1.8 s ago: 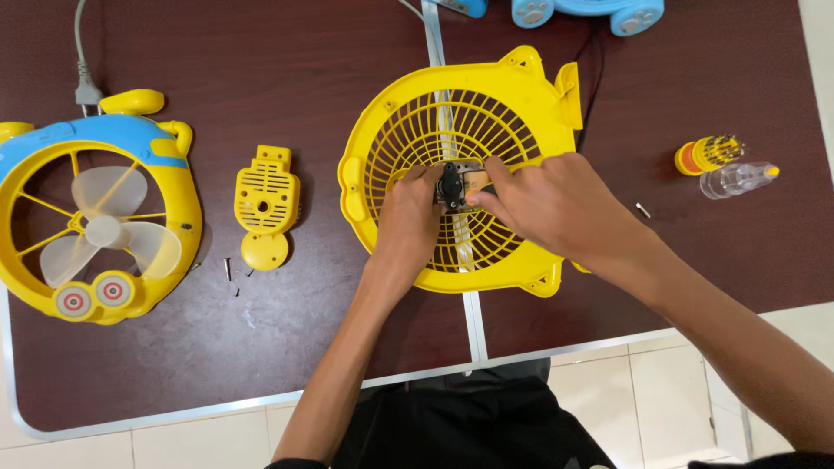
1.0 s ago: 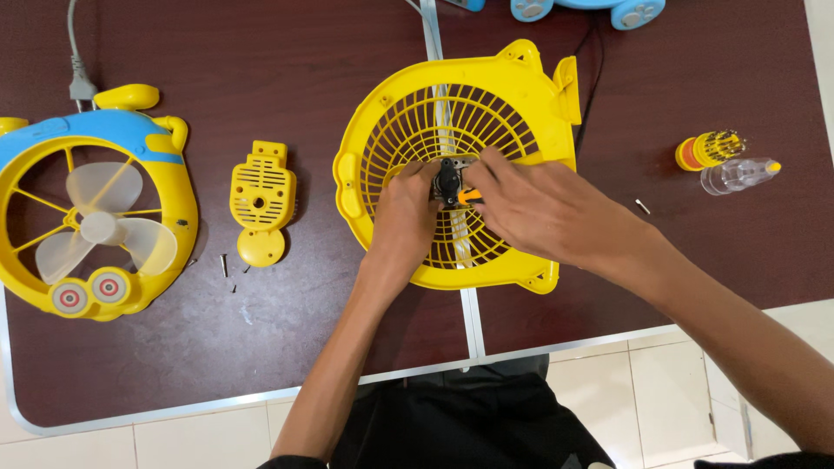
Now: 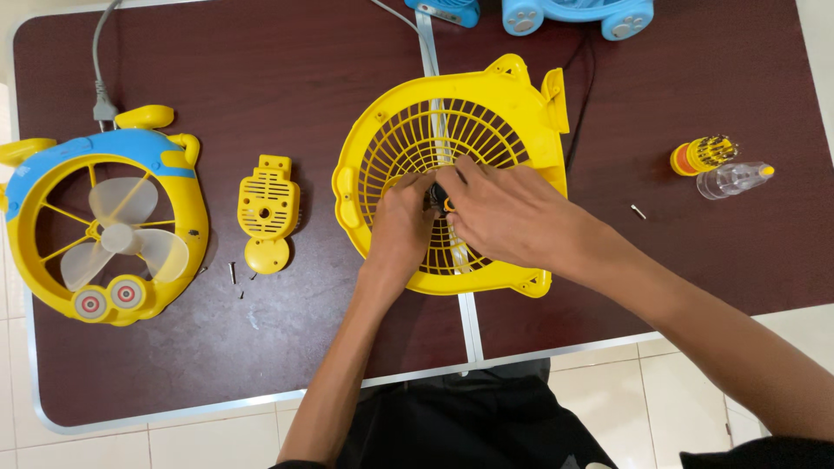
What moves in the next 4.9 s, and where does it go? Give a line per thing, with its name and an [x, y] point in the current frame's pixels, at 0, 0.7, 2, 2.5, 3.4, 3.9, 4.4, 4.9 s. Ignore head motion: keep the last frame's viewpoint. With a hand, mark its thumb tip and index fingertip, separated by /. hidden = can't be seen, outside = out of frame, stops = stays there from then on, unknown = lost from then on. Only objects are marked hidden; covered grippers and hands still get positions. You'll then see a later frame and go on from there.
right hand: [449, 216]/[453, 183] [471, 220]/[454, 203] [450, 213]/[470, 182] [450, 212]/[472, 196] [465, 214]/[451, 194] [439, 223]/[465, 199] [494, 215]/[474, 196] [455, 219]/[477, 193]

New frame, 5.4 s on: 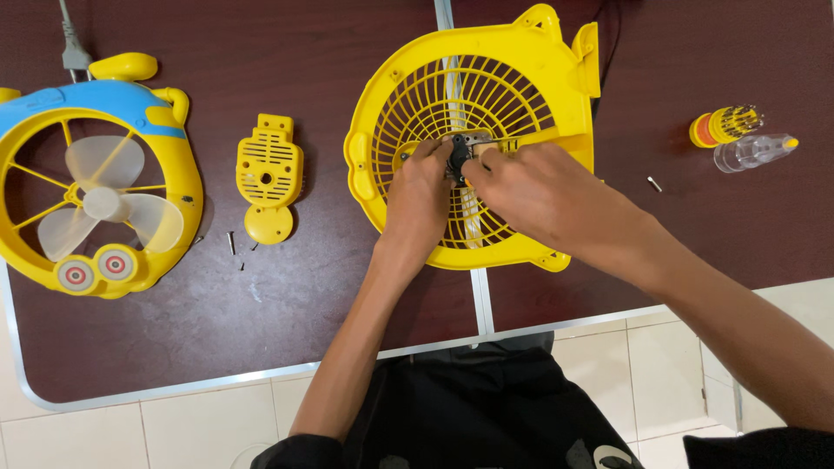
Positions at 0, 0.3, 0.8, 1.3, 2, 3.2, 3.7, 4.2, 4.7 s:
right hand: [505, 196]/[487, 172] [473, 195]/[495, 164] [503, 196]/[498, 180] [501, 187]/[493, 165] [516, 194]/[488, 170] [466, 184]/[486, 177] [505, 190]/[488, 163] [472, 186]/[502, 175] [496, 181]/[499, 166]

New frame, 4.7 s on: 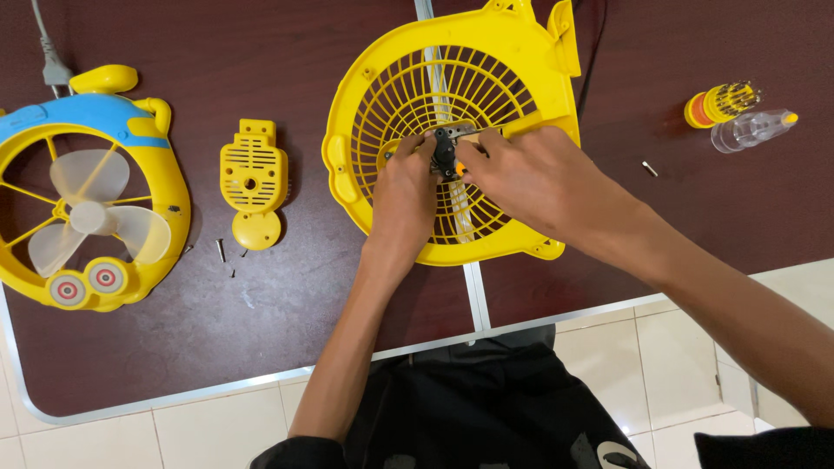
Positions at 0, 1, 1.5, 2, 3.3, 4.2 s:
right hand: [483, 172]/[486, 156] [454, 183]/[483, 150] [458, 183]/[486, 153] [463, 181]/[494, 158] [460, 186]/[477, 146] [453, 188]/[486, 164]

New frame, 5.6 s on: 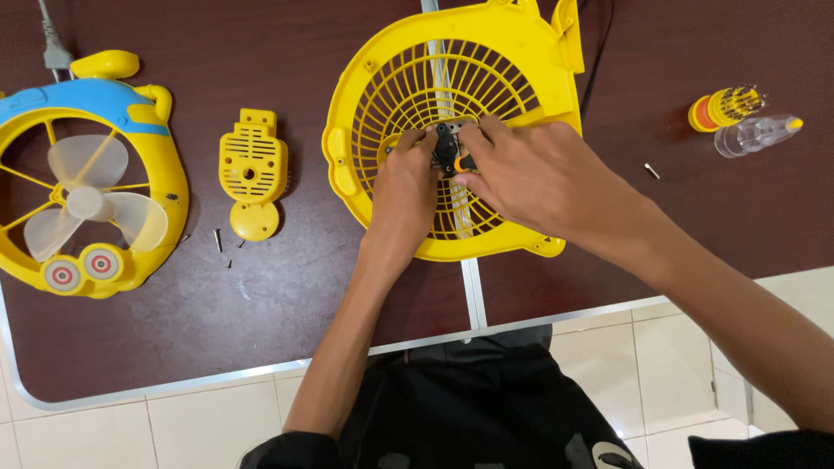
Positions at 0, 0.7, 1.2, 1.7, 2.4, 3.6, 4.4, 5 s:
left hand: [433, 172]/[434, 127] [438, 180]/[434, 116] [447, 180]/[447, 118] stops
right hand: [463, 185]/[481, 137] [470, 181]/[486, 136] [477, 178]/[479, 151] [480, 174]/[482, 152] [469, 178]/[477, 150] [463, 183]/[486, 155] [471, 184]/[479, 148] [467, 186]/[482, 160]

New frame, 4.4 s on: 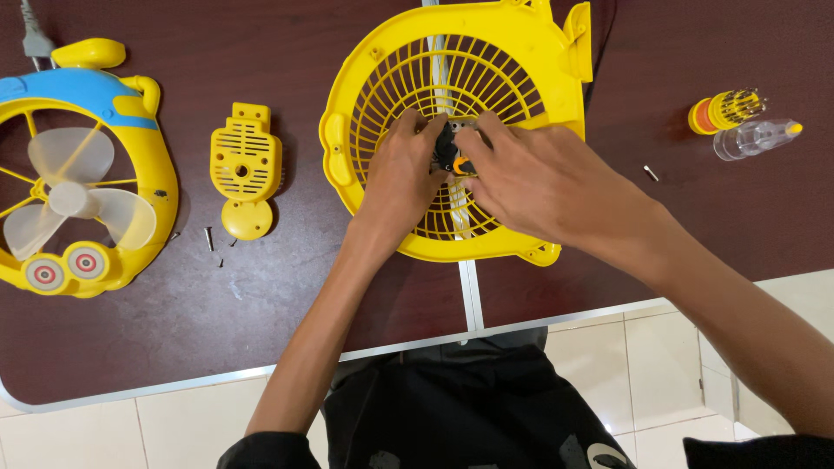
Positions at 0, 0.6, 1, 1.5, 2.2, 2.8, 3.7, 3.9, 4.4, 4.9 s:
right hand: [469, 185]/[478, 148] [466, 187]/[481, 160] [463, 181]/[489, 154] [490, 180]/[482, 160] [487, 176]/[477, 158] [478, 177]/[472, 158] [462, 181]/[491, 160] [467, 188]/[480, 146] [456, 191]/[483, 162] [474, 185]/[483, 159]

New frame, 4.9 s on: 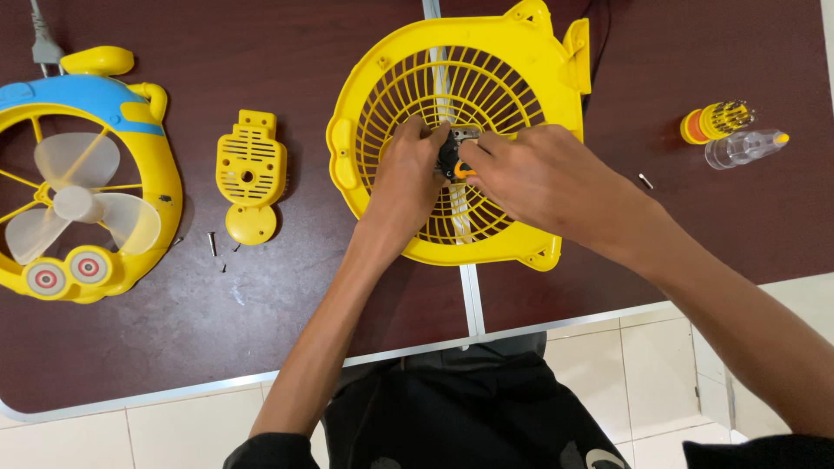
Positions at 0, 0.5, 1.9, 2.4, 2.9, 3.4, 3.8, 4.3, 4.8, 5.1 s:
yellow and black screwdriver: [465, 169] [480, 169] [461, 165] [463, 171] [458, 173] [460, 168] [464, 162] [479, 154] [477, 138] [479, 143]
left hand: [438, 185]/[446, 124] [439, 185]/[445, 122] [437, 180]/[446, 122] [437, 180]/[446, 122] [438, 180]/[445, 120] [435, 182]/[445, 122] [436, 175]/[444, 119] [418, 162]/[425, 124] [353, 140]/[350, 110] [350, 145]/[347, 119]
right hand: [476, 189]/[486, 164] [489, 187]/[491, 159] [465, 187]/[488, 160] [459, 193]/[482, 162] [463, 196]/[478, 170] [476, 183]/[474, 160] [452, 183]/[479, 155] [464, 172]/[487, 140] [458, 157]/[489, 115] [472, 161]/[482, 134]

